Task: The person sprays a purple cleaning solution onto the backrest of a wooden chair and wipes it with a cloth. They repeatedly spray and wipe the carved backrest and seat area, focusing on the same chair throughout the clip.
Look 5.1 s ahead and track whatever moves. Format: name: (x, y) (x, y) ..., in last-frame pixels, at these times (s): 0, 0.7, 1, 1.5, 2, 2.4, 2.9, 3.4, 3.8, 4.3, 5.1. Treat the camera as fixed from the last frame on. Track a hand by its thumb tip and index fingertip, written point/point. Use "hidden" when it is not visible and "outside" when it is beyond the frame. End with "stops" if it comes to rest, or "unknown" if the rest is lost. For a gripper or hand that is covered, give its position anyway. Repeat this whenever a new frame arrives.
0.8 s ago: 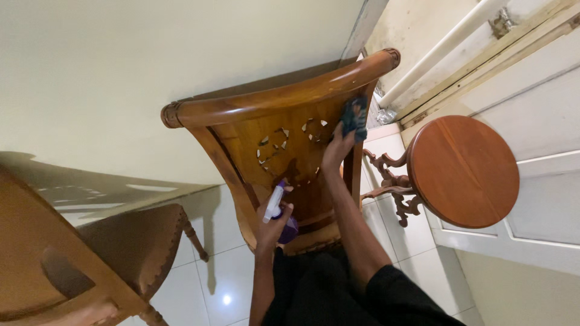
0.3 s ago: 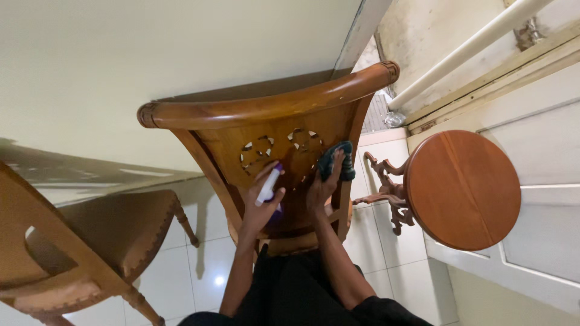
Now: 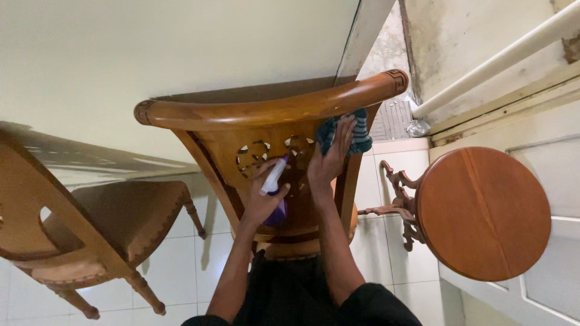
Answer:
purple spray bottle with white trigger head: (275, 189) (276, 193) (265, 202) (267, 205) (256, 202) (258, 207) (250, 205) (237, 207) (240, 202) (241, 208) (244, 208)
dark teal plaid cloth: (345, 132) (324, 137) (318, 163) (335, 159) (304, 179) (289, 137) (305, 180) (288, 180) (264, 140) (280, 187) (279, 192)
left hand: (290, 184)/(288, 163) (284, 190)/(289, 169) (276, 199)/(282, 176) (279, 201)/(281, 175) (264, 199)/(264, 175) (268, 203)/(269, 176) (259, 203)/(264, 181) (249, 202)/(243, 179) (249, 198)/(246, 176) (251, 205)/(247, 182) (254, 206)/(253, 182)
right hand: (318, 136)/(344, 118) (301, 153)/(313, 126) (327, 169)/(319, 158) (349, 167)/(345, 148) (294, 194)/(285, 178) (277, 158)/(267, 136) (296, 191)/(300, 171) (279, 196)/(272, 178) (249, 161)/(246, 138) (268, 206)/(263, 188) (270, 210)/(262, 192)

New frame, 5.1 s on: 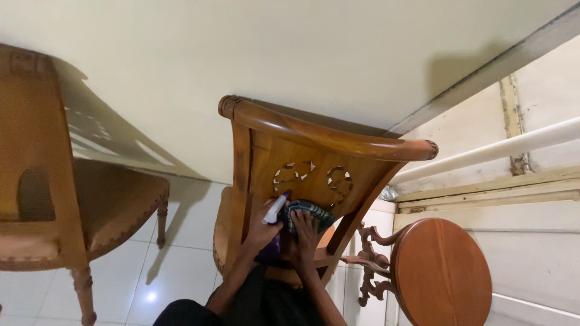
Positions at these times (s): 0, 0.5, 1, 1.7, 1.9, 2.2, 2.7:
purple spray bottle with white trigger head: (272, 224) (273, 224) (272, 223) (274, 219) (274, 219) (271, 221) (289, 229)
dark teal plaid cloth: (307, 216) (318, 185) (316, 202) (315, 213) (332, 190) (330, 186) (329, 217)
left hand: (281, 224)/(286, 201) (283, 223)/(285, 199) (281, 220)/(282, 196) (284, 217)/(283, 195) (283, 219)/(285, 196) (280, 220)/(286, 197) (300, 232)/(303, 210)
right hand: (294, 232)/(292, 212) (301, 199)/(301, 181) (308, 214)/(304, 197) (308, 231)/(298, 212) (314, 202)/(318, 184) (313, 194)/(313, 178) (338, 220)/(334, 211)

